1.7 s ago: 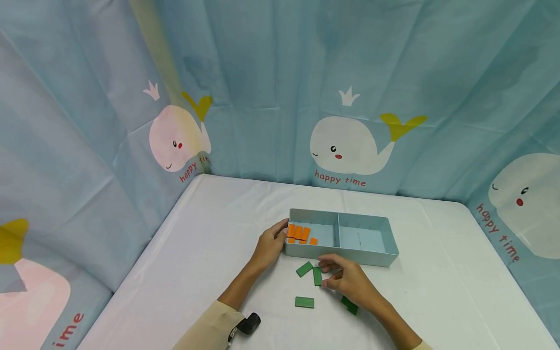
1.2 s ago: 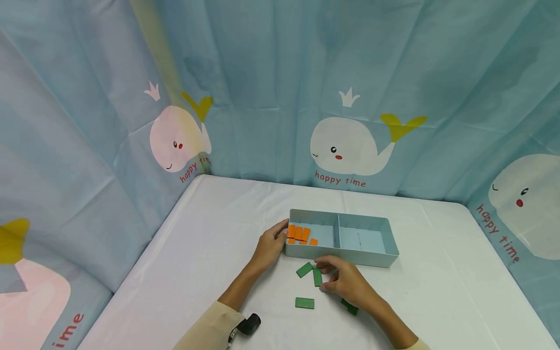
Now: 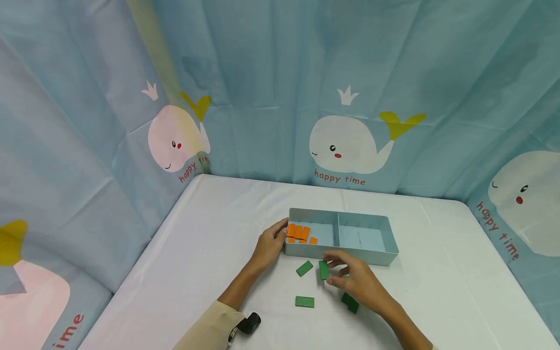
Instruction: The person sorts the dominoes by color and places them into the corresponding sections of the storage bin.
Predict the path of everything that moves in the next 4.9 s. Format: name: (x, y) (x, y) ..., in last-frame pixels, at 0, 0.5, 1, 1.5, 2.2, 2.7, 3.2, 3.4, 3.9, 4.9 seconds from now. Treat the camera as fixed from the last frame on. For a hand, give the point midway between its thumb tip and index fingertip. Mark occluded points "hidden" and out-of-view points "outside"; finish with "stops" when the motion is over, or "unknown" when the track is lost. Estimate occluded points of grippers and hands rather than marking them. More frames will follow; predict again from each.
green domino: (324, 270) (332, 262) (342, 252) (350, 243) (352, 234) (349, 232) (347, 231) (346, 231) (344, 233) (342, 234)
right hand: (320, 270) (329, 262) (341, 252) (349, 244) (350, 234) (347, 230) stops

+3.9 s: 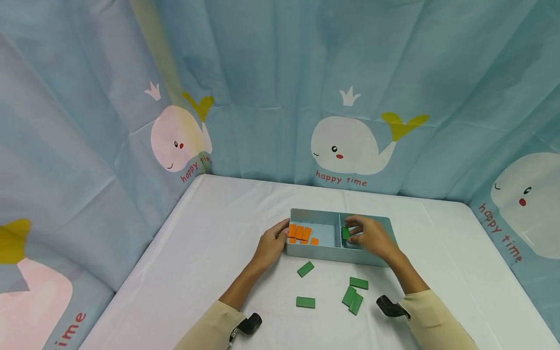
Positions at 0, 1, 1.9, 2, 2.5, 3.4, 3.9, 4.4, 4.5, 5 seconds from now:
right hand: (342, 232) (346, 231) (336, 246) (334, 249) (319, 263) (304, 272) (298, 273) (293, 276) stops

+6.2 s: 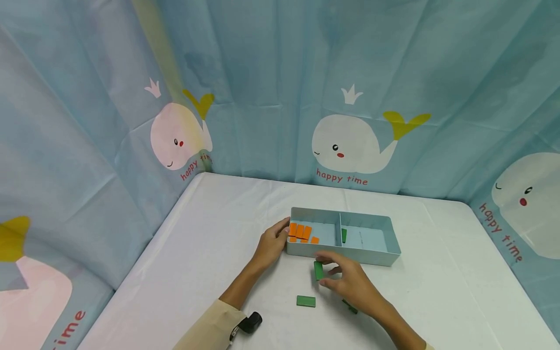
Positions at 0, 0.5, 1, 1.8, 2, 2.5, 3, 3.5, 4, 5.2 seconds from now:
green domino: (318, 271) (333, 263) (344, 255) (357, 239) (356, 237) (357, 234) (355, 234) (354, 235) stops
right hand: (313, 270) (327, 262) (339, 254) (353, 240) (354, 237) (355, 231) (351, 231) (348, 232) (349, 231) (345, 241)

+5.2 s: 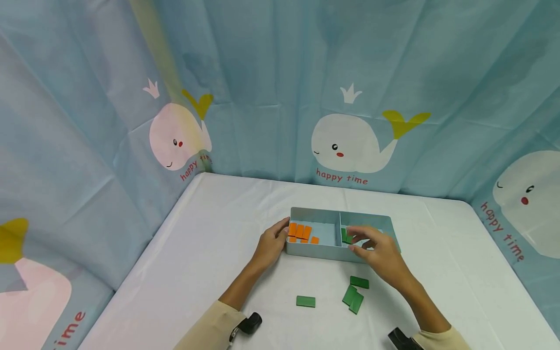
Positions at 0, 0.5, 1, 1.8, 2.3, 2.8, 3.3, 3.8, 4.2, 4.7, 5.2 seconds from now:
green domino: (306, 301) (306, 301) (306, 301) (306, 301) (304, 307) (304, 307) (305, 307) (306, 305) (311, 298) (326, 274) (347, 254)
right hand: (344, 241) (333, 258) (320, 275) (306, 294) (303, 305) (299, 307) (297, 310) (298, 309) (305, 300) (321, 274) (343, 254)

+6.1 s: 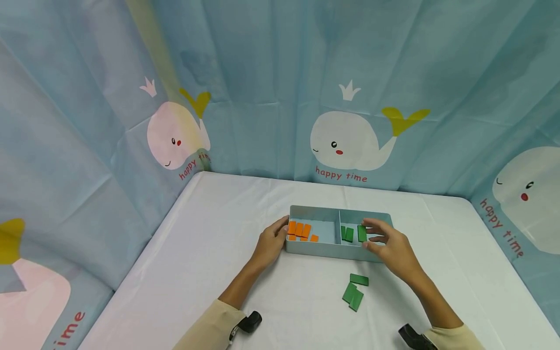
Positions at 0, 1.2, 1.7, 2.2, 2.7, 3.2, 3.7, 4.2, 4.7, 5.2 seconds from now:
right hand: (359, 234) (358, 232) (357, 232) (360, 231) (362, 235) (357, 250) (354, 263) (353, 271) (354, 280) (353, 286)

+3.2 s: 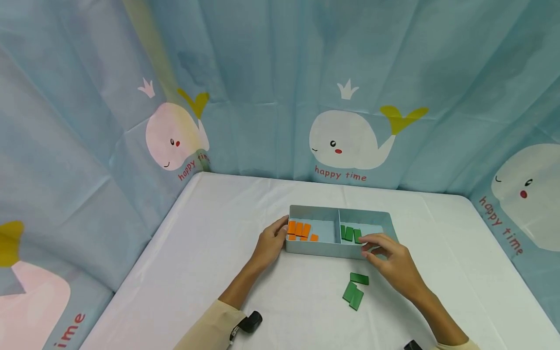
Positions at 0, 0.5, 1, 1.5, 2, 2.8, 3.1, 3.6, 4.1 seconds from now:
green domino: (360, 279) (360, 279) (360, 279) (357, 281) (356, 284) (357, 277) (359, 270) (362, 258) (363, 245)
right hand: (356, 250) (354, 262) (352, 271) (354, 279) (353, 285) (353, 279) (355, 272) (358, 260) (361, 247)

